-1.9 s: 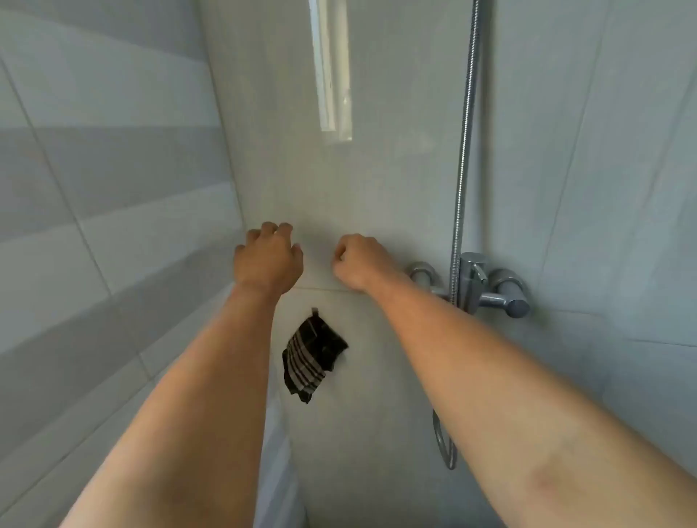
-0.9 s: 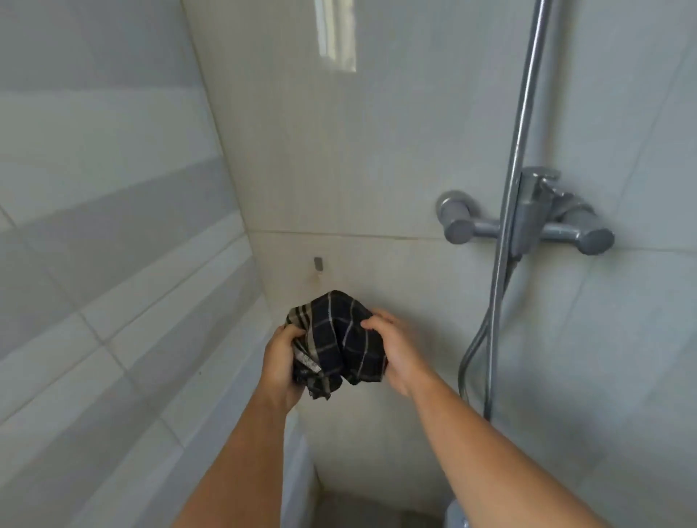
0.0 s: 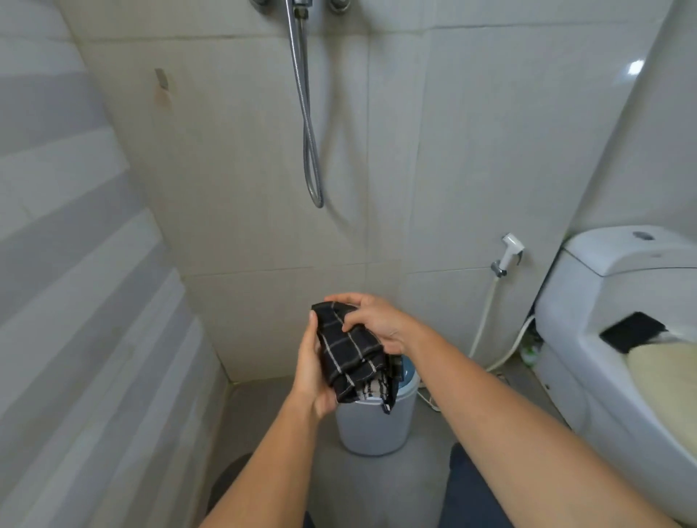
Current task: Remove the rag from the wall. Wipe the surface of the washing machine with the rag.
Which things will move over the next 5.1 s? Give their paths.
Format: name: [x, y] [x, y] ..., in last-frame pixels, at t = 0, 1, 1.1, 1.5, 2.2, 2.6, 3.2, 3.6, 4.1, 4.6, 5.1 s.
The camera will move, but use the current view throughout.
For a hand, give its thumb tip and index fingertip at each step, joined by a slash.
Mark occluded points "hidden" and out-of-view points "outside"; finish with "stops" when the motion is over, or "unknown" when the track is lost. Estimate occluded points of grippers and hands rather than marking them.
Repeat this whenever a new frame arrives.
black plaid rag: [355, 356] [377, 357] [375, 355] [377, 348] [387, 374] [406, 394] [371, 333] [343, 308] [342, 323] [340, 329] [346, 325]
left hand: [319, 312]/[361, 324] [348, 330]/[366, 329] [345, 327]/[353, 320] [349, 342]/[335, 339] [381, 365]/[390, 384] [347, 393]/[347, 402] [331, 347]/[323, 350] [327, 355]/[334, 356] [329, 362]/[331, 358] stops
right hand: [346, 333]/[322, 307] [377, 334]/[375, 299] [375, 335]/[382, 302] [377, 326]/[375, 331] [380, 350]/[372, 362] [404, 368]/[390, 383] [370, 315]/[371, 335] [344, 312]/[348, 307] [350, 332]/[349, 320] [353, 340]/[346, 326] [348, 328]/[350, 322]

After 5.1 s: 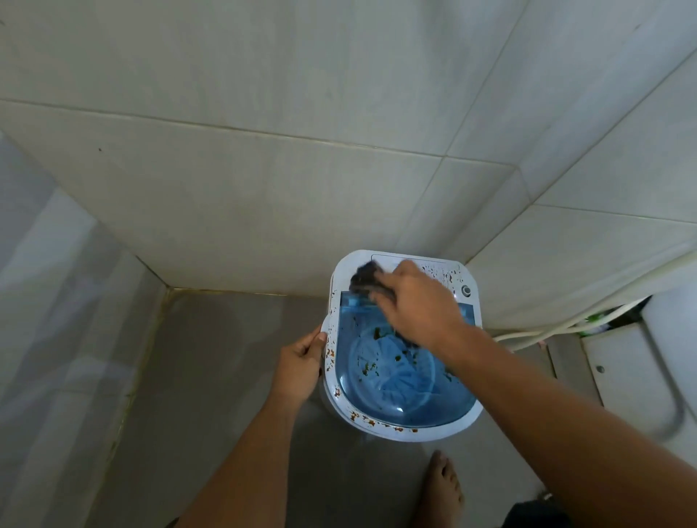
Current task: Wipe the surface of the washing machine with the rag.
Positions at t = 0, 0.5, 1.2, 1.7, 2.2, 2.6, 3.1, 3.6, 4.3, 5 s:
black plaid rag: [369, 280] [359, 262] [369, 274] [357, 291] [359, 280] [354, 278] [337, 275] [353, 273] [423, 254] [437, 261]
right hand: [373, 291]/[376, 275] [370, 280]/[375, 262] [367, 291]/[381, 271] [357, 313]/[364, 287] [367, 304]/[375, 267] [378, 299]/[370, 267] [364, 282]/[343, 255] [384, 287]/[364, 253] [431, 263]/[430, 252] [455, 280]/[448, 261]

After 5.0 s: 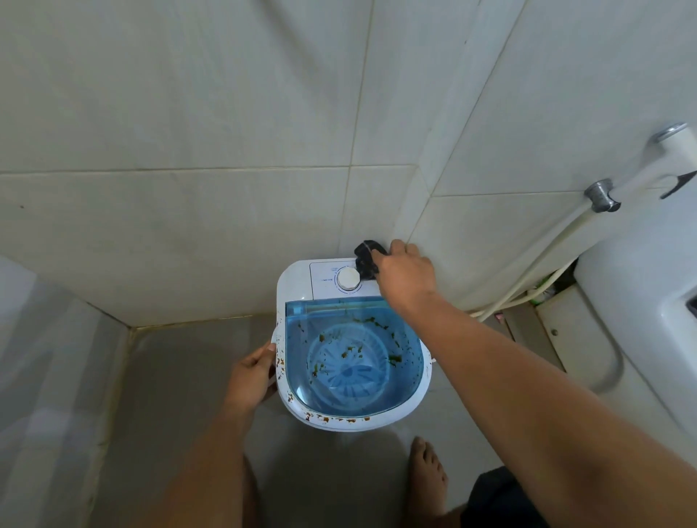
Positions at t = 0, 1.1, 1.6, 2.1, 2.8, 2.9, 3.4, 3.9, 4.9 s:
black plaid rag: [370, 259] [362, 266] [376, 291] [385, 277] [422, 284] [410, 262] [443, 307] [396, 261] [416, 285]
left hand: [273, 346]/[283, 340] [273, 346]/[285, 341] [273, 347]/[285, 342] [272, 346]/[282, 341] [273, 347]/[282, 340] [273, 347]/[282, 341] [273, 345]/[283, 341] [272, 348]/[281, 350] [264, 356]/[270, 363]
right hand: [388, 274]/[380, 257] [385, 288]/[365, 253] [400, 318]/[378, 277] [408, 308]/[389, 267] [440, 299]/[429, 276] [428, 281]/[417, 252] [445, 309]/[446, 301] [411, 271]/[398, 246] [430, 296]/[415, 277]

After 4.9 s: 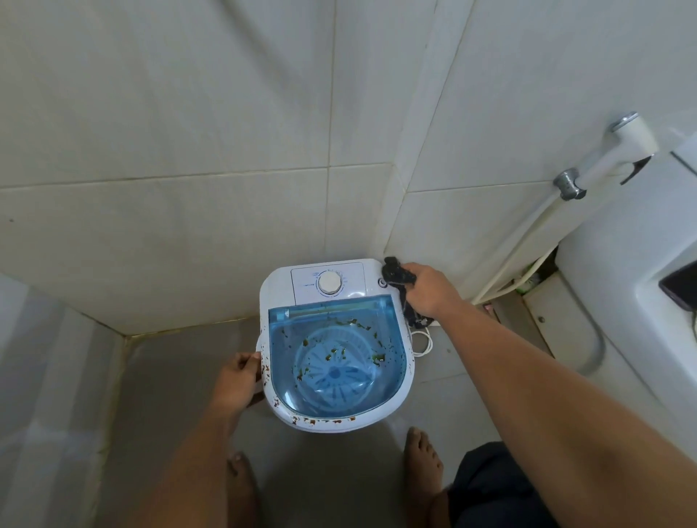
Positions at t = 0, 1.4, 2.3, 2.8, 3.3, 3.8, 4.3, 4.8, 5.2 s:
black plaid rag: [400, 279] [392, 298] [410, 384] [360, 412] [288, 405] [262, 346] [258, 363] [250, 301] [254, 398]
left hand: [255, 355]/[262, 362] [258, 356]/[262, 362] [256, 357]/[264, 360] [258, 357]/[263, 360] [261, 358]/[262, 362] [221, 336]/[264, 361] [215, 340]/[263, 360] [212, 341]/[262, 365] [212, 348]/[268, 366]
right hand: [413, 288]/[399, 272] [393, 314]/[399, 294] [410, 401]/[415, 372] [375, 448]/[361, 412] [318, 436]/[291, 404] [284, 350]/[262, 331] [289, 382]/[261, 362] [271, 305]/[250, 292] [287, 386]/[258, 390]

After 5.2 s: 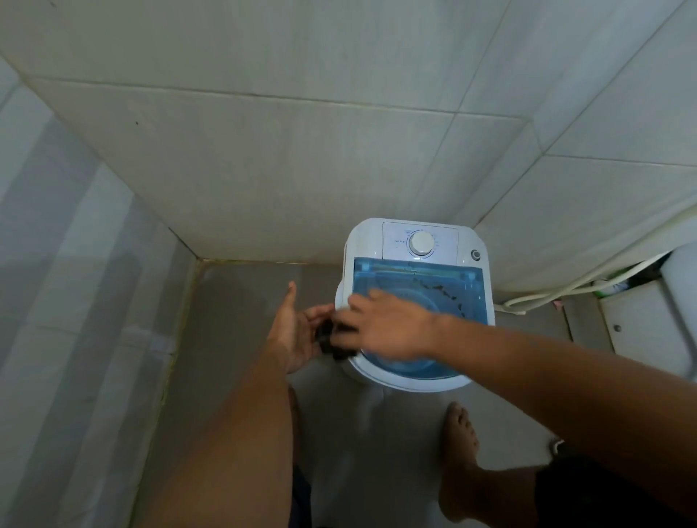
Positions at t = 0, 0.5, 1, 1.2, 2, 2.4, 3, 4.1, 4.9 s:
black plaid rag: [335, 337] [358, 378] [343, 356] [359, 215] [358, 223] [359, 325] [407, 293] [484, 286] [406, 382]
left hand: [299, 282]/[344, 311] [302, 279]/[344, 310] [302, 287]/[344, 314] [306, 284]/[344, 314] [339, 311]/[343, 311] stops
right hand: [369, 333]/[338, 332] [387, 376]/[360, 378] [378, 349]/[348, 350] [379, 227]/[358, 204] [377, 239]/[360, 212] [376, 319]/[351, 307] [430, 304]/[412, 282] [494, 307]/[493, 282] [424, 408]/[410, 378]

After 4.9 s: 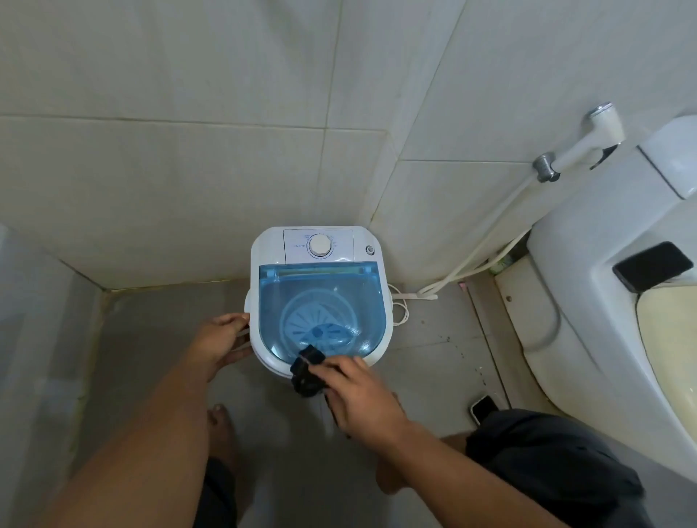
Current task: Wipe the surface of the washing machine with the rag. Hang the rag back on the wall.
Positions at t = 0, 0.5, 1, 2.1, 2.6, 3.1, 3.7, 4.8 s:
black plaid rag: [309, 371] [312, 370] [331, 354] [297, 257] [293, 372] [259, 350] hidden hidden
left hand: [248, 320]/[255, 320] [248, 318]/[254, 319] [250, 319]/[255, 319] [226, 333]/[252, 322] [224, 310]/[245, 310] [197, 325]/[180, 264] unknown
right hand: [327, 391]/[313, 367] [323, 402]/[314, 374] [347, 381]/[336, 347] [316, 269]/[307, 248] [294, 350]/[284, 337] [285, 307]/[261, 282] unknown

